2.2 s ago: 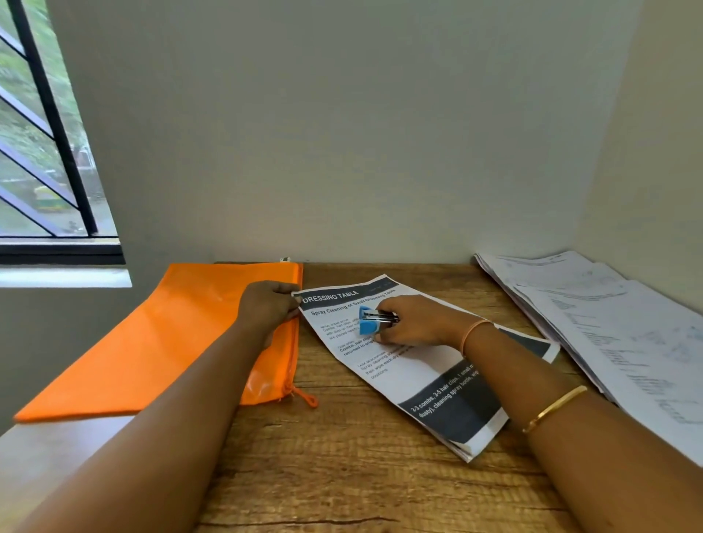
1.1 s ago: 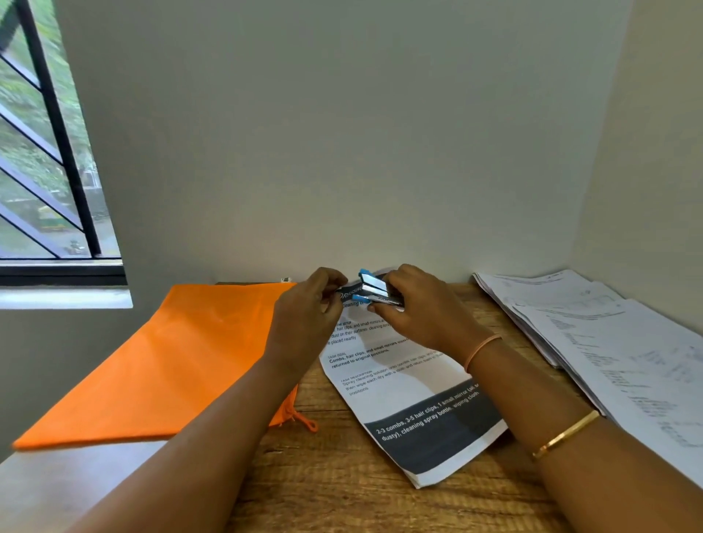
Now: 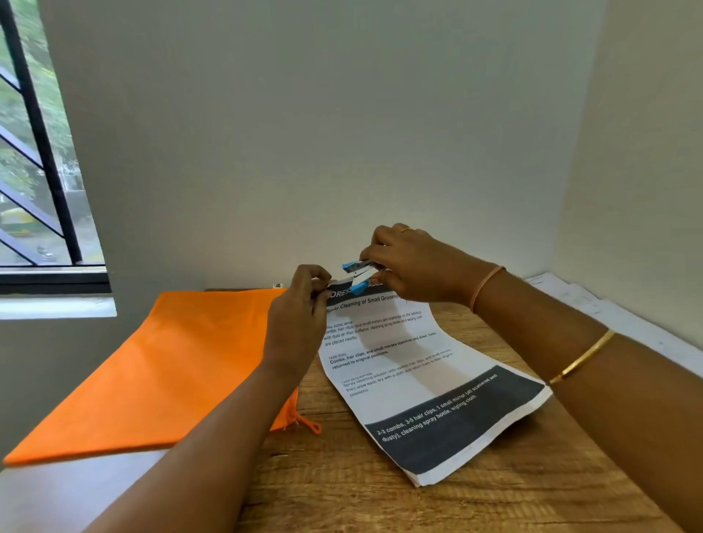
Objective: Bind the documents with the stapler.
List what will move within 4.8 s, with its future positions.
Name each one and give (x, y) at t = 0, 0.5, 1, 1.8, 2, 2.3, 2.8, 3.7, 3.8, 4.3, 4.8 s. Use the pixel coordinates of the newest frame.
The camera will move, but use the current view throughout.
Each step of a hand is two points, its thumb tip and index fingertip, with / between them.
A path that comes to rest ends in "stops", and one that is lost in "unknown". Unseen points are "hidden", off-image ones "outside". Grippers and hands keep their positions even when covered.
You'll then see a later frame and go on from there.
blue and silver stapler: (361, 275) (347, 278) (339, 280) stops
"Dressing Table" document with dark bands: (409, 374) (412, 376) (412, 375) (412, 377) (411, 377) (410, 376) (411, 380) (409, 385) (408, 388) (404, 388) (402, 392)
left hand: (327, 289)/(323, 279) (321, 289)/(318, 270) (327, 290)/(319, 260) (323, 288)/(315, 255) (322, 288)/(309, 250) (322, 289)/(302, 247) (318, 288)/(297, 248) (319, 288)/(297, 249) (319, 288)/(305, 254) (318, 286)/(302, 255) (345, 291)/(322, 265)
right hand: (366, 270)/(354, 252) (346, 275)/(339, 258) (338, 271)/(323, 260) (333, 277)/(329, 266) (333, 278)/(332, 268) (330, 278)/(328, 265) (332, 273)/(327, 261) (331, 274)/(325, 263) (331, 275)/(326, 264) (334, 275)/(337, 269) (337, 271)/(340, 267)

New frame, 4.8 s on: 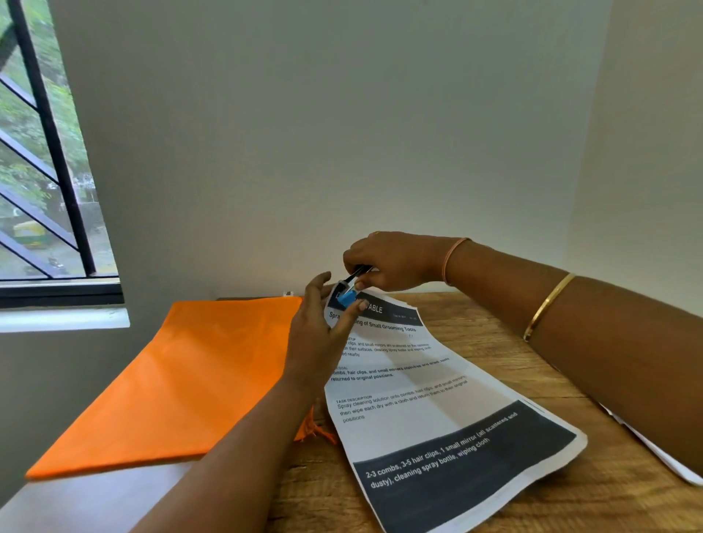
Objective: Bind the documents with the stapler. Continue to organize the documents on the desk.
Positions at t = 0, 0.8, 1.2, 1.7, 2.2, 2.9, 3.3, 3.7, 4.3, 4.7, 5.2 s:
blue and silver stapler: (350, 287) (340, 290) (349, 281) (404, 256) (456, 323) (448, 338) (448, 339) (446, 331) (496, 324) (494, 338) (514, 353)
"Dressing Table" document with dark bands: (420, 401) (419, 408) (406, 395) (396, 374) (411, 374) (418, 341) (428, 335) (434, 334) stops
left hand: (359, 300)/(335, 274) (340, 299)/(333, 289) (351, 308)/(317, 273) (339, 323)/(334, 310) (340, 347)/(318, 313) (353, 330)/(350, 316) (376, 312)/(366, 292) (426, 384)/(397, 341) (415, 375)/(379, 338) (414, 378)/(375, 339) (445, 346)/(443, 326)
right hand: (350, 279)/(353, 275) (345, 283)/(348, 276) (352, 273)/(359, 266) (407, 256)/(415, 273) (449, 315)/(444, 329) (454, 347)/(455, 335) (451, 349)/(458, 336) (452, 344)/(456, 327) (491, 329)/(498, 330) (504, 344)/(512, 336) (529, 315)/(528, 319)

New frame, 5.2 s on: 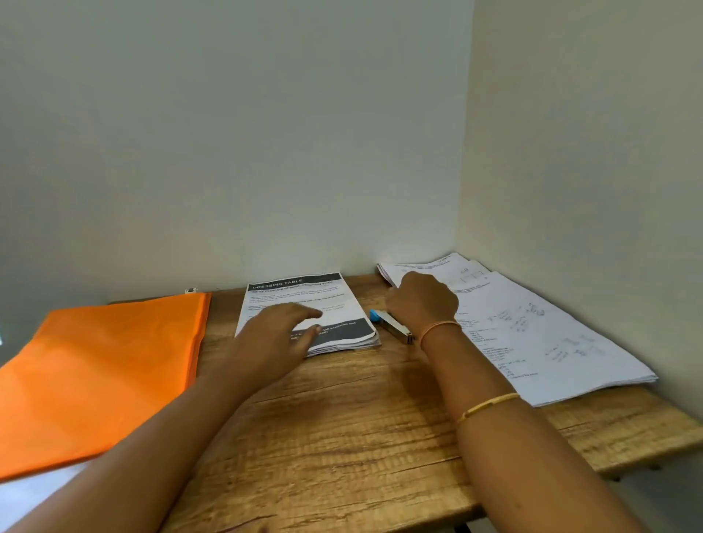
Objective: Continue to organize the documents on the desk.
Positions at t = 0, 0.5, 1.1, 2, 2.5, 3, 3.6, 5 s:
bundle of white printed papers: (533, 335) (533, 335) (518, 326) (520, 336) (438, 260) (287, 224) (272, 283) (273, 354)
left hand: (320, 324)/(323, 306) (471, 363)/(455, 341) (562, 367)/(524, 317) (469, 335)/(459, 321) (382, 271)/(370, 250) (201, 274)/(182, 228) (212, 303)/(211, 297) (216, 338)/(208, 297)
right hand: (402, 289)/(404, 292) (506, 312)/(517, 301) (526, 346)/(543, 328) (528, 342)/(542, 331) (476, 264)/(508, 238) (366, 264)/(354, 262) (356, 293)/(352, 297) (344, 315)/(344, 317)

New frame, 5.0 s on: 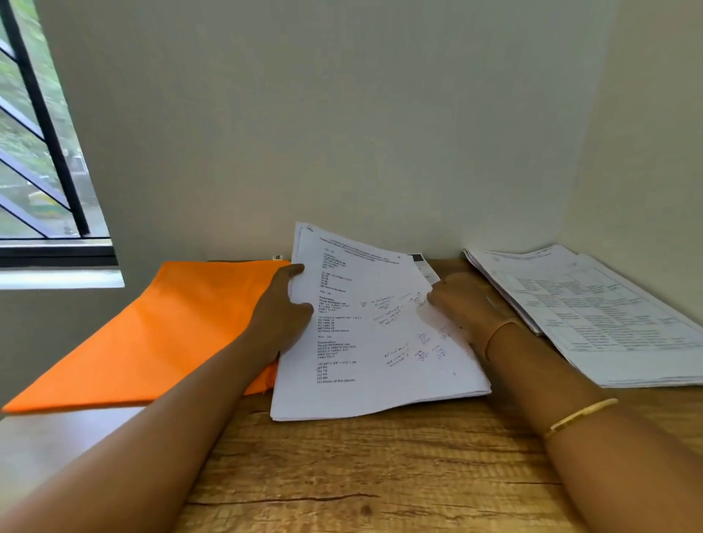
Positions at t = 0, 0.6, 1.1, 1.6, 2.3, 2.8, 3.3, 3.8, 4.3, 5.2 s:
bundle of white printed papers: (365, 327) (365, 316) (344, 302) (254, 297) (199, 279) (162, 257) (238, 280) (250, 284) (208, 280) (208, 275)
printed sheet with handwritten calculations: hidden hidden hidden (354, 305) (330, 339) (319, 341) (342, 370) stops
printed question sheet with corner scribble: hidden hidden hidden hidden (172, 279) (134, 256) (211, 277) (235, 275) (322, 290) (373, 343)
left hand: (306, 304)/(301, 263) (300, 283)/(311, 286) (282, 268)/(290, 267) (234, 262)/(244, 268) (127, 267)/(133, 261) (91, 273)/(97, 271) (169, 264)/(176, 260) (177, 261)/(187, 256) (153, 263)/(164, 257) (126, 266)/(136, 264)
right hand: (436, 298)/(438, 300) (442, 286)/(437, 294) (412, 292)/(416, 292) (429, 302)/(434, 314) (347, 298)/(352, 280) (315, 343)/(316, 319) (308, 276)/(318, 285) (338, 280)/(341, 285) (412, 273)/(409, 276) (317, 323)/(338, 306)

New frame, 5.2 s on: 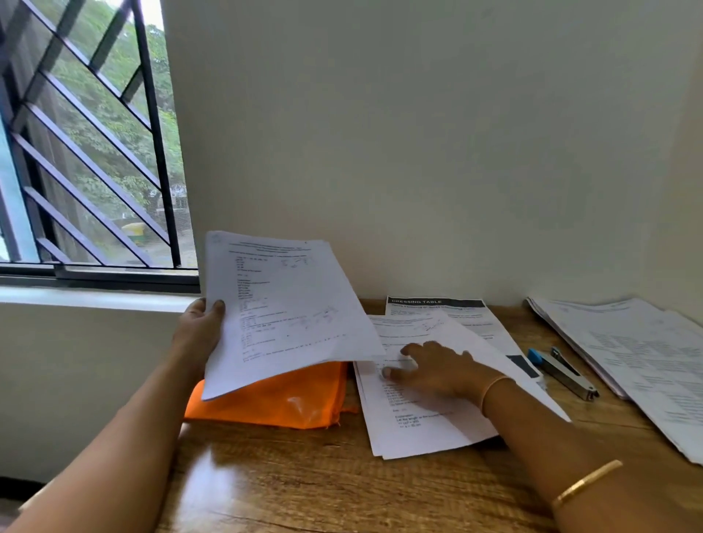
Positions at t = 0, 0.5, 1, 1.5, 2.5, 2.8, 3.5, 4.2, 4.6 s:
bundle of white printed papers: (283, 310) (323, 329) (311, 332) (291, 321) (299, 313) (311, 320) (321, 329) (302, 309) (286, 295)
printed question sheet with corner scribble: (445, 390) (448, 420) (448, 420) (448, 420) hidden hidden hidden hidden hidden
printed question sheet with pen notes: (283, 310) (328, 329) (338, 330) (396, 311) (437, 378) (442, 409) stops
printed sheet with dense text and logo: hidden hidden hidden (291, 321) (300, 313) (314, 320) (346, 321) (434, 350) (442, 358)
printed sheet with paragraphs and handwriting: hidden hidden hidden hidden hidden hidden hidden (303, 309) (288, 296)
left hand: (221, 298)/(227, 296) (264, 299)/(275, 295) (269, 303)/(275, 294) (260, 306)/(259, 297) (242, 311)/(238, 301) (254, 308)/(254, 299) (273, 306)/(271, 297) (250, 301)/(247, 295) (232, 297)/(229, 294)
right hand: (382, 364)/(399, 348) (380, 324)/(388, 330) (407, 321)/(403, 336) (471, 317)/(461, 320) (473, 346)/(478, 340) (427, 301)/(425, 315) (418, 320)/(413, 338) (486, 339)/(481, 338) (500, 334)/(495, 338)

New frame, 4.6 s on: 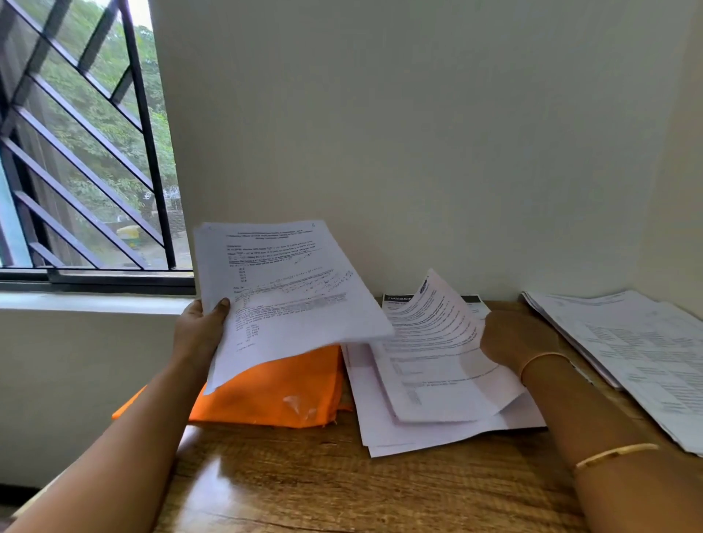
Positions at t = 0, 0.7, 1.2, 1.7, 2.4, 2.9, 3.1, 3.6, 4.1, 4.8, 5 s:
bundle of white printed papers: (281, 295) (314, 313) (322, 325) (290, 317) (246, 296) (311, 316) (311, 324) (271, 313) (255, 300) (308, 312) (312, 310)
printed sheet with dense text and logo: (437, 354) (425, 408) (425, 408) (425, 408) hidden hidden hidden hidden hidden hidden hidden
printed sheet with paragraphs and handwriting: (281, 295) (315, 311) (338, 322) (419, 346) (417, 366) (426, 396) (426, 396) (426, 396) (426, 396) hidden hidden
printed worksheet with corner logo: hidden hidden hidden (290, 317) (246, 296) (311, 316) (329, 330) (353, 327) (437, 365) (427, 385) (427, 388)
left hand: (227, 297)/(224, 294) (257, 299)/(253, 294) (269, 301)/(275, 300) (234, 313)/(234, 311) (202, 319)/(199, 321) (250, 304)/(250, 301) (272, 303)/(268, 299) (271, 301)/(272, 299) (216, 315)/(211, 318) (255, 298)/(253, 294) (259, 298)/(258, 292)
right hand: (496, 329)/(491, 333) (420, 290)/(424, 318) (415, 315)/(420, 328) (488, 319)/(481, 325) (475, 333)/(476, 330) (421, 294)/(420, 310) (400, 307)/(408, 336) (420, 327)/(418, 332) (492, 322)/(481, 324) (460, 314)/(463, 321) (444, 300)/(450, 325)

